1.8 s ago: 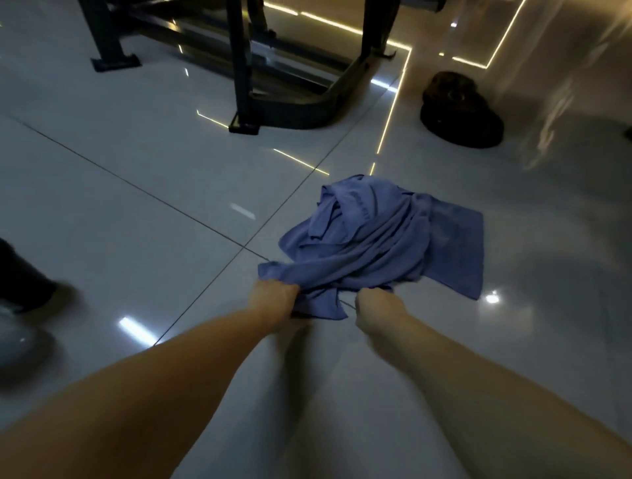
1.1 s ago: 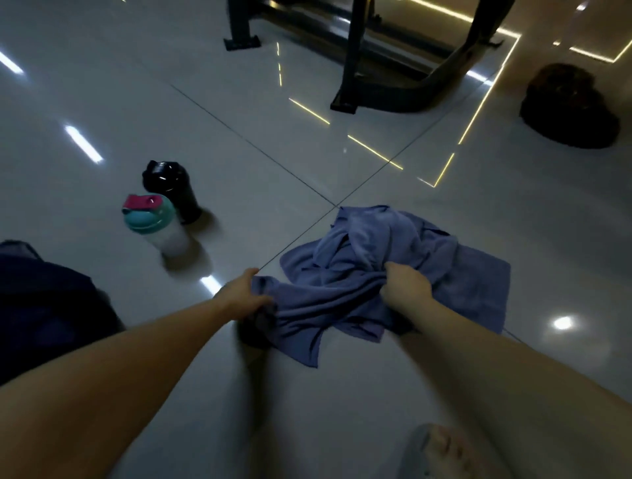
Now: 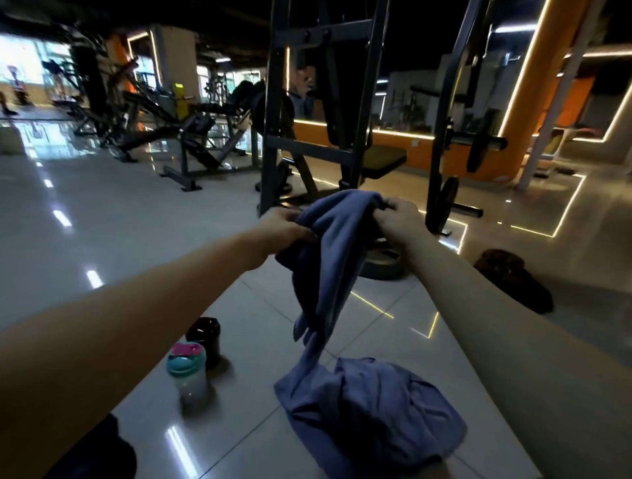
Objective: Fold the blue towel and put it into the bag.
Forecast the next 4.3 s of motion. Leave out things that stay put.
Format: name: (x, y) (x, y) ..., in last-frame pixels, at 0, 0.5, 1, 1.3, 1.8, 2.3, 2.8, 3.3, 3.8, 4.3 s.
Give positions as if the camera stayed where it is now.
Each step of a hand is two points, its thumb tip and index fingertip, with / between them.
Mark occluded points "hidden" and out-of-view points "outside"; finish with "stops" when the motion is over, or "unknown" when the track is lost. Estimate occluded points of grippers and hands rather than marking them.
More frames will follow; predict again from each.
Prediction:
blue towel: (331, 252) (295, 337) (275, 296) (260, 313) (245, 323) (294, 316) (294, 323) (276, 316) (264, 322) (254, 325)
left hand: (315, 239)/(315, 229) (275, 279)/(265, 295) (263, 325)/(261, 320) (262, 260)/(267, 257) (261, 234)/(250, 226) (272, 275)/(274, 236) (240, 235)/(248, 231) (216, 219)/(225, 215) (217, 226)/(218, 200) (147, 114)/(169, 154)
right hand: (366, 212)/(364, 207) (294, 238)/(297, 243) (333, 206)/(343, 213) (280, 250)/(283, 261) (278, 281)/(280, 272) (292, 237)/(285, 243) (290, 239)/(290, 255) (305, 258)/(299, 252) (349, 227)/(343, 221) (403, 133)/(386, 143)

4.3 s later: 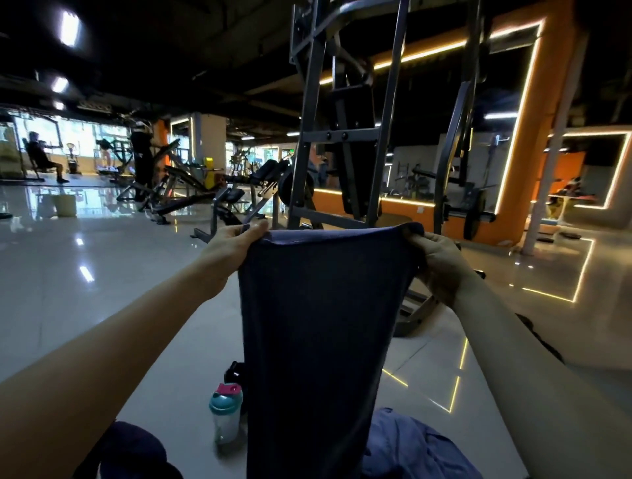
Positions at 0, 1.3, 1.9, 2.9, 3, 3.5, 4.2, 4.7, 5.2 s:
blue towel: (318, 341) (347, 336) (343, 344) (309, 478) outside outside outside outside outside
left hand: (269, 221)/(274, 239) (246, 185)/(250, 182) (210, 154)/(223, 164) (249, 367)/(251, 367) (245, 388)/(249, 381) outside outside outside outside
right hand: (403, 230)/(394, 234) (460, 190)/(447, 194) (496, 161)/(492, 179) (365, 357)/(364, 359) (365, 377)/(363, 376) outside outside outside outside

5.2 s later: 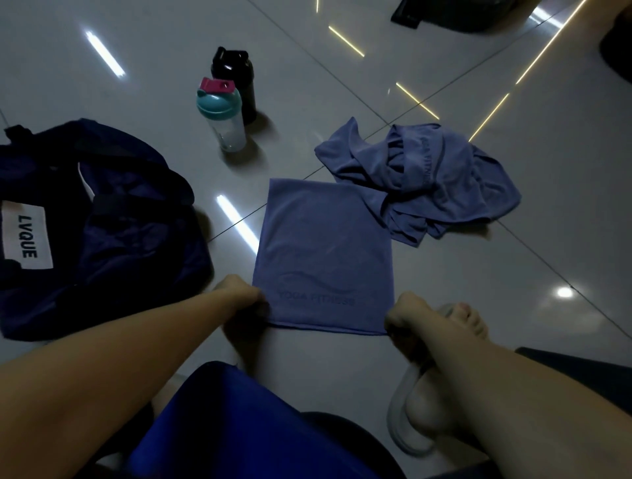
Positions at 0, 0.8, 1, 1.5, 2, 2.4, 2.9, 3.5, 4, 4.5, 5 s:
blue towel: (324, 259) (307, 251) (283, 199) (214, 93) outside (308, 40) (338, 17) (330, 53) (371, 6) (337, 23) (363, 52)
left hand: (266, 303)/(247, 300) (259, 206)/(265, 200) (257, 141)/(256, 116) outside outside outside outside outside outside outside outside
right hand: (390, 330)/(400, 324) (296, 196)/(286, 180) (281, 134)/(272, 123) outside outside outside outside outside outside outside outside

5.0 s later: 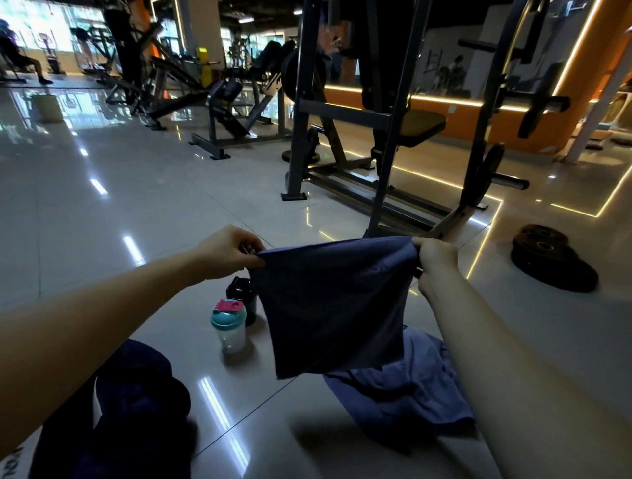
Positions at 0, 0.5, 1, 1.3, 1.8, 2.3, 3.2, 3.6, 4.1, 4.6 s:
blue towel: (334, 304) (316, 298) (322, 313) (305, 328) (300, 335) outside outside outside (299, 471) (303, 470)
left hand: (261, 262)/(263, 260) (248, 236)/(252, 250) (253, 248)/(245, 264) (244, 265)/(235, 279) (228, 328)/(223, 330) outside (223, 470)/(222, 470) (234, 449)/(227, 457) (241, 420)/(234, 430) (247, 414)/(242, 419)
right hand: (409, 243)/(415, 246) (417, 258)/(412, 260) (398, 265)/(402, 265) (383, 278)/(385, 274) (383, 323)/(383, 321) outside (374, 446)/(377, 447) (368, 432)/(370, 438) (370, 429)/(371, 433) (370, 433)/(377, 443)

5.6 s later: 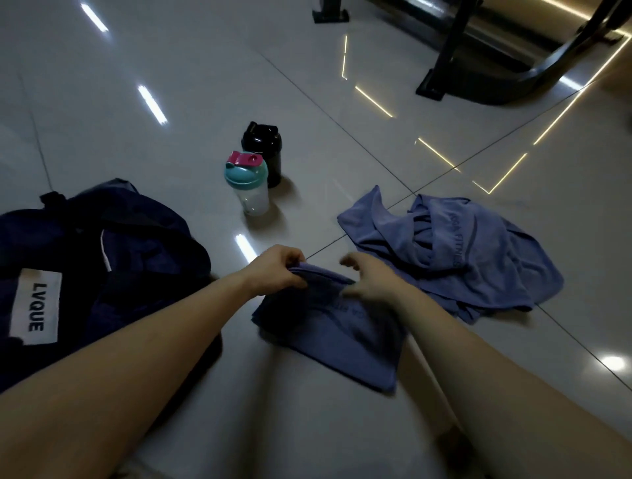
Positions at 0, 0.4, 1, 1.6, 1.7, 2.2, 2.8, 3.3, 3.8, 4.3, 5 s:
blue towel: (334, 326) (338, 312) (318, 235) (312, 330) (311, 337) (319, 353) (321, 342) (323, 345) (314, 346) (324, 353) (320, 310)
left hand: (303, 287)/(302, 277) (311, 292)/(309, 272) (281, 191)/(282, 184) (273, 347)/(270, 339) (268, 367)/(271, 360) (277, 335)/(275, 336) (280, 308)/(275, 319) (314, 363)/(308, 308) (292, 327)/(278, 309) (303, 339)/(290, 331) (289, 293)/(287, 288)
right hand: (342, 293)/(342, 262) (329, 260)/(337, 260) (380, 201)/(366, 188) (359, 344)/(359, 343) (357, 366)/(359, 363) (357, 333)/(363, 332) (354, 309)/(357, 315) (341, 327)/(340, 323) (330, 325)/(333, 301) (344, 353)/(349, 336) (333, 299)/(333, 288)

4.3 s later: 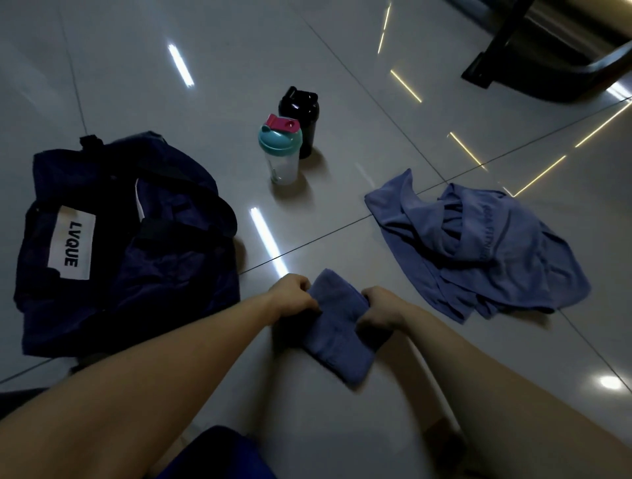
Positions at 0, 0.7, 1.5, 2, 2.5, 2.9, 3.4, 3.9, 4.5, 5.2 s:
blue towel: (338, 326) (341, 283) (337, 288) (336, 293) (334, 291) (346, 295) (344, 295) (334, 303) (311, 278) (120, 197)
left hand: (319, 310)/(307, 300) (313, 262)/(310, 258) (313, 315)/(315, 305) (303, 308)/(301, 303) (302, 280)/(294, 293) (335, 292)/(336, 275) (342, 295)/(336, 264) (332, 282)/(313, 279) (312, 249)/(311, 237) (82, 140)/(82, 147)
right hand: (358, 328)/(364, 313) (356, 274)/(356, 264) (365, 316)/(361, 312) (363, 316)/(369, 317) (361, 279)/(366, 289) (365, 281)/(375, 294) (343, 280)/(350, 276) (349, 295)/(353, 286) (312, 270)/(317, 263) (102, 171)/(115, 166)

